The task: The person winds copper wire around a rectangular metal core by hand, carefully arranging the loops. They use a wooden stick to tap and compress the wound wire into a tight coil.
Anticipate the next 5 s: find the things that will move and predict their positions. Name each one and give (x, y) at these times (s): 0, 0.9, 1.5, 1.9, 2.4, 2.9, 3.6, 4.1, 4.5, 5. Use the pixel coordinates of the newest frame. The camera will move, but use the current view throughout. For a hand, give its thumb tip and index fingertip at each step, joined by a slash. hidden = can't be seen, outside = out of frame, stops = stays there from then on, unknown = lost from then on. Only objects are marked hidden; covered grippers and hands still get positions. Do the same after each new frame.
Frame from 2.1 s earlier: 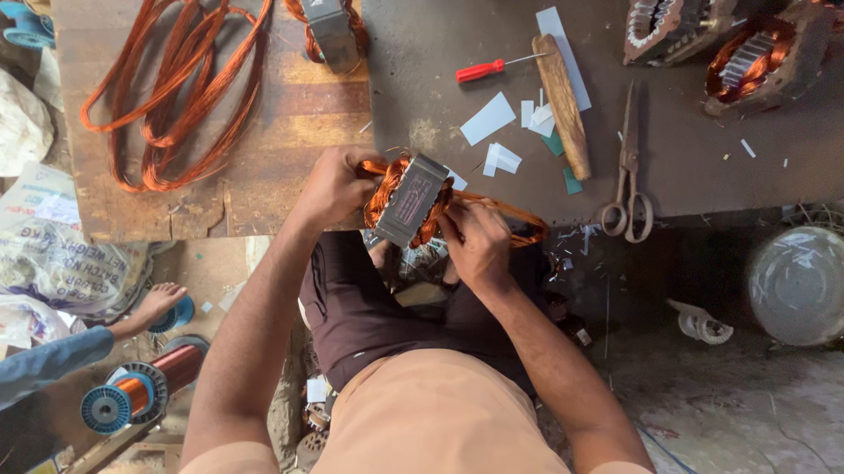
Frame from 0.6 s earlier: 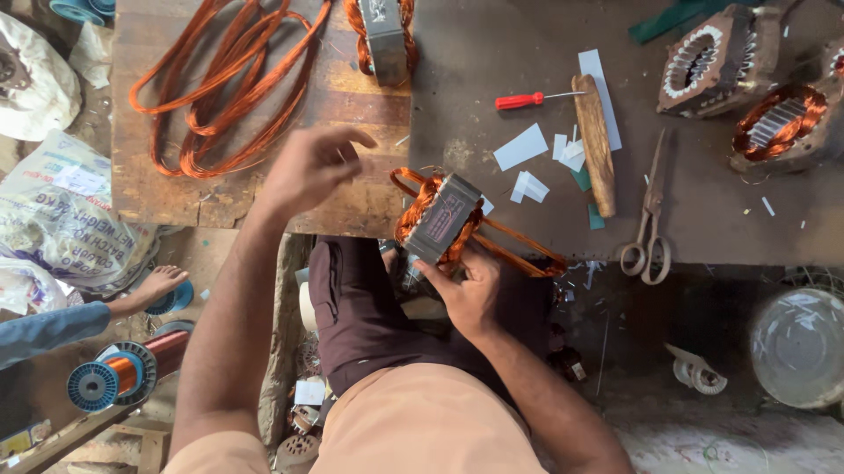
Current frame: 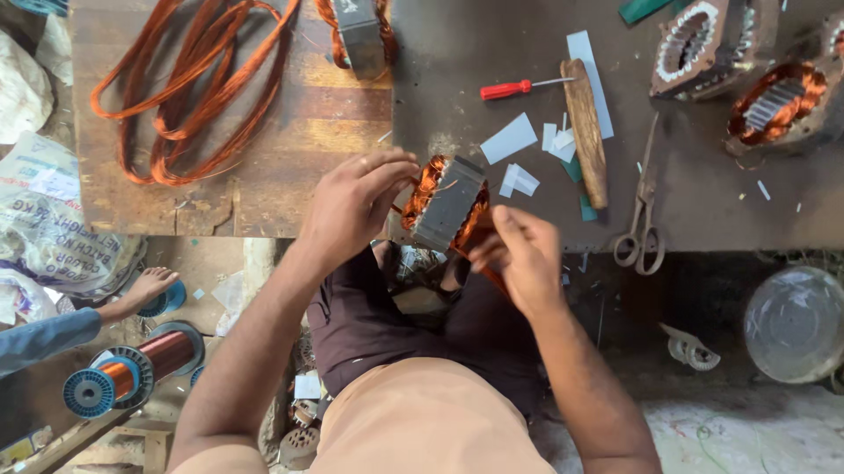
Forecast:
small white insulation paper piece: (475, 198) (475, 198) (475, 198) (475, 198) hidden hidden hidden (487, 197) (508, 226) (503, 265)
left hand: (401, 183)/(408, 167) (411, 192)/(428, 178) (398, 187)/(421, 179) (406, 192)/(421, 174) (421, 182)/(432, 161) (422, 188)/(429, 168) (420, 185)/(421, 170) (413, 186)/(416, 167) (406, 155)/(405, 136) (489, 263)/(493, 251)
right hand: (501, 213)/(487, 209) (473, 228)/(477, 223) (467, 222)/(472, 216) (470, 220)/(473, 212) (460, 241)/(463, 231) (464, 236)/(468, 237) (495, 220)/(494, 196) (489, 228)/(492, 201) (514, 239)/(517, 225) (498, 279)/(506, 257)

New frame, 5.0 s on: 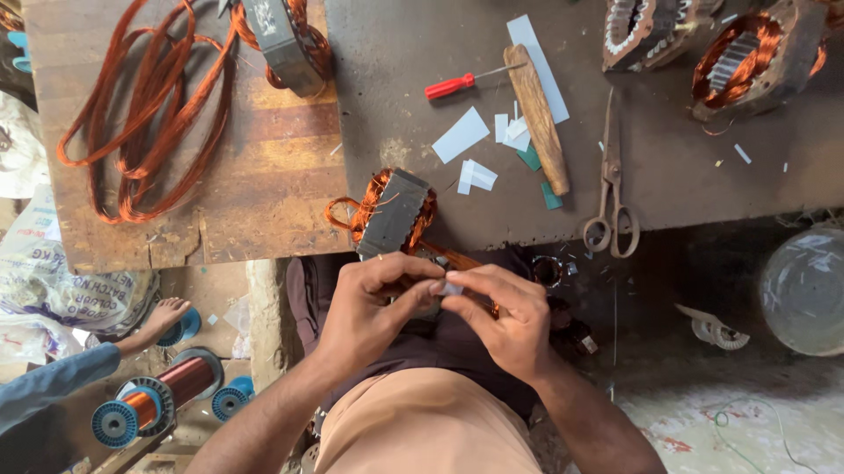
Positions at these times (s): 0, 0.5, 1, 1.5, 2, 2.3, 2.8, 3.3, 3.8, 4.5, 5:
rectangular metal stator core with copper windings: (393, 216) (393, 216) (393, 216) (381, 222) (381, 215) (377, 215) (396, 220) (390, 188) (357, 182) (365, 215) (365, 213)
small white insulation paper piece: (451, 287) (438, 259) (427, 235) hidden hidden hidden hidden hidden hidden hidden hidden
left hand: (436, 286)/(441, 273) (438, 303)/(436, 292) (337, 180)/(340, 176) (357, 201)/(358, 187) (367, 205)/(368, 191) (368, 203)/(369, 186) (413, 186)/(369, 144) (408, 205)/(367, 145) (342, 188)/(297, 150) (380, 189)/(394, 150) (386, 195)/(395, 149)
right hand: (449, 301)/(455, 278) (453, 305)/(453, 295) (433, 242)/(438, 233) (416, 243)/(426, 236) (419, 239)/(424, 236) (426, 255)/(414, 233) (497, 279)/(492, 271) (535, 275)/(524, 268) (557, 292)/(554, 275) (567, 274)/(572, 266) (563, 273)/(568, 266)

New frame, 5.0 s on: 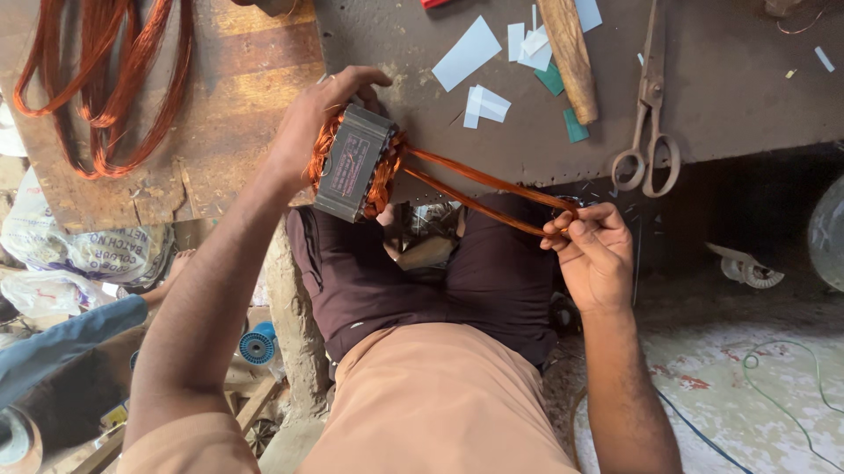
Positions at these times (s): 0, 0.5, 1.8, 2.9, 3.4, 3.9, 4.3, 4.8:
rectangular metal stator core with copper windings: (353, 163) (356, 168) (359, 158) (359, 151) (365, 146) (357, 169) stops
left hand: (376, 142)/(383, 87) (352, 133)/(370, 108) (620, 129)/(580, 134) (545, 42)/(553, 36) (578, 67)/(559, 59) unknown
right hand: (578, 226)/(584, 218) (572, 223)/(580, 210) (418, 204)/(404, 192) (492, 155)/(485, 123) (499, 150)/(484, 130) (411, 204)/(402, 195) (407, 191)/(405, 191) (408, 193)/(408, 188)

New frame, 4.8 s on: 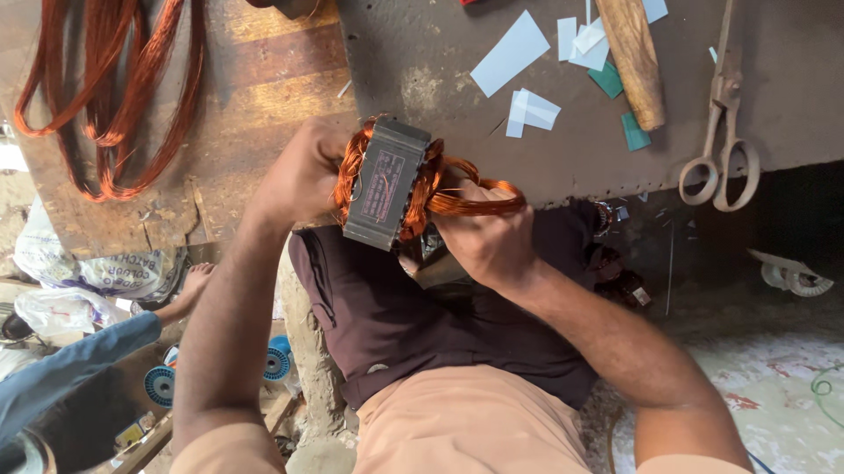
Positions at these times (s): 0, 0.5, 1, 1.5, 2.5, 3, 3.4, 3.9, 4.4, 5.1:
rectangular metal stator core with copper windings: (386, 183) (379, 183) (377, 186) (370, 188) (377, 187) (374, 186) (375, 190) (371, 184) (365, 180) (383, 190)
left hand: (389, 184)/(388, 176) (370, 187)/(365, 189) (377, 188)/(377, 183) (367, 171)/(370, 153) (331, 169)/(347, 142) (340, 168)/(352, 141) (328, 168)/(344, 144) (331, 167)/(350, 141) (334, 167)/(355, 127) (346, 194)/(366, 141)
right hand: (438, 205)/(438, 201) (427, 207)/(435, 193) (427, 204)/(435, 191) (424, 200)/(442, 202) (431, 200)/(440, 198) (437, 191)/(438, 193) (428, 195)/(438, 193) (426, 198)/(440, 201) (425, 205)/(440, 208) (424, 181)/(440, 165)

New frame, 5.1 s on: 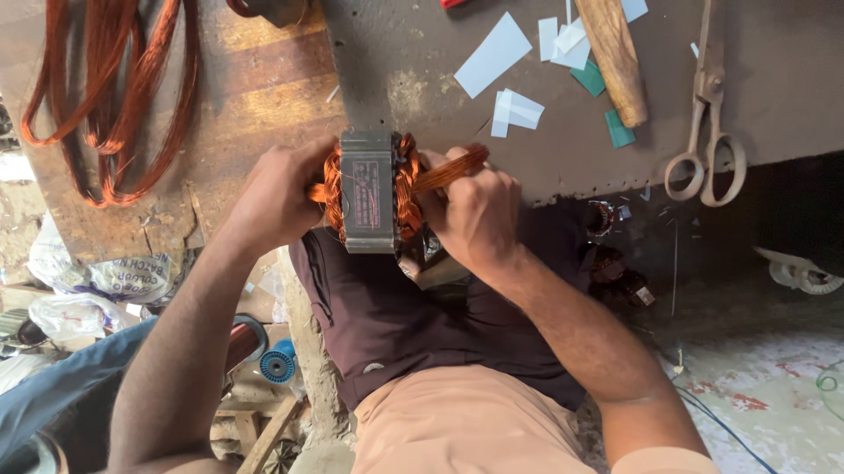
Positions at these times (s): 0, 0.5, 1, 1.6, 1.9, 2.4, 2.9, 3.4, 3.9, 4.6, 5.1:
rectangular metal stator core with copper windings: (368, 192) (372, 191) (366, 172) (366, 175) (367, 178) (364, 175) (360, 182) (357, 190) (355, 187) (348, 192) (359, 184)
left hand: (333, 198)/(350, 145) (316, 181)/(330, 157) (323, 169)/(315, 125) (325, 189)/(356, 160) (339, 194)/(359, 170) (339, 202)/(352, 173) (339, 201)/(356, 178) (348, 201)/(353, 186) (338, 193)/(349, 167) (338, 177)/(343, 146) (325, 182)/(347, 133)
right hand: (408, 183)/(424, 166) (397, 258)/(411, 223) (442, 208)/(437, 196) (448, 200)/(452, 174) (440, 197)/(430, 181) (455, 199)/(450, 188) (422, 203)/(412, 189) (413, 200)/(407, 187) (410, 194)/(408, 183) (408, 199)/(408, 189) (435, 205)/(422, 190)

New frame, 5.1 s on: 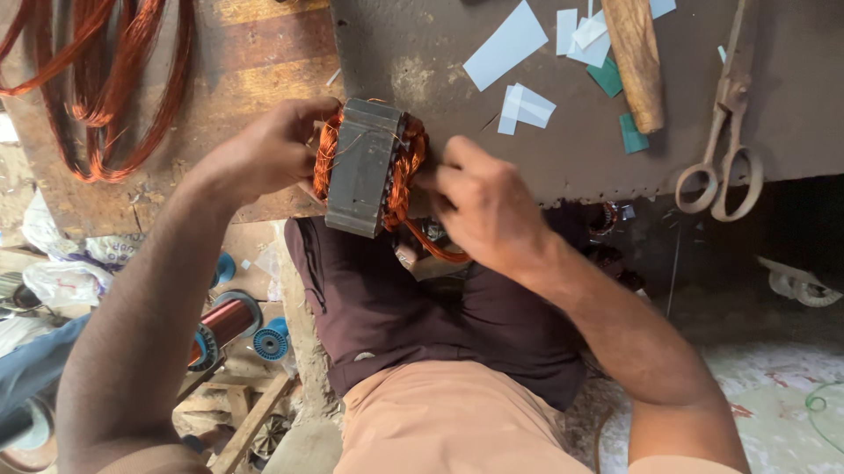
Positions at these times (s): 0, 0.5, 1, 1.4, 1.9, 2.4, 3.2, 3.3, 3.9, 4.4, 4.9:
rectangular metal stator core with copper windings: (363, 167) (360, 166) (349, 172) (355, 163) (359, 170) (354, 167) (361, 175) (357, 178) (348, 176) (353, 176) (356, 175)
left hand: (327, 164)/(353, 114) (343, 162)/(356, 112) (348, 158)/(349, 109) (351, 133)/(335, 76) (363, 136)/(375, 103) (374, 131)/(370, 98) (370, 145)/(363, 102) (370, 143)/(359, 102) (334, 156)/(322, 107) (371, 180)/(376, 130) (365, 179)/(367, 170)
right hand: (441, 194)/(428, 178) (469, 201)/(418, 175) (414, 136)/(357, 97) (468, 225)/(455, 194) (520, 202)/(501, 195) (506, 236)/(485, 189) (438, 212)/(429, 203) (425, 211)/(416, 198) (427, 193)/(427, 187) (419, 199)/(418, 184) (417, 195)/(418, 171)

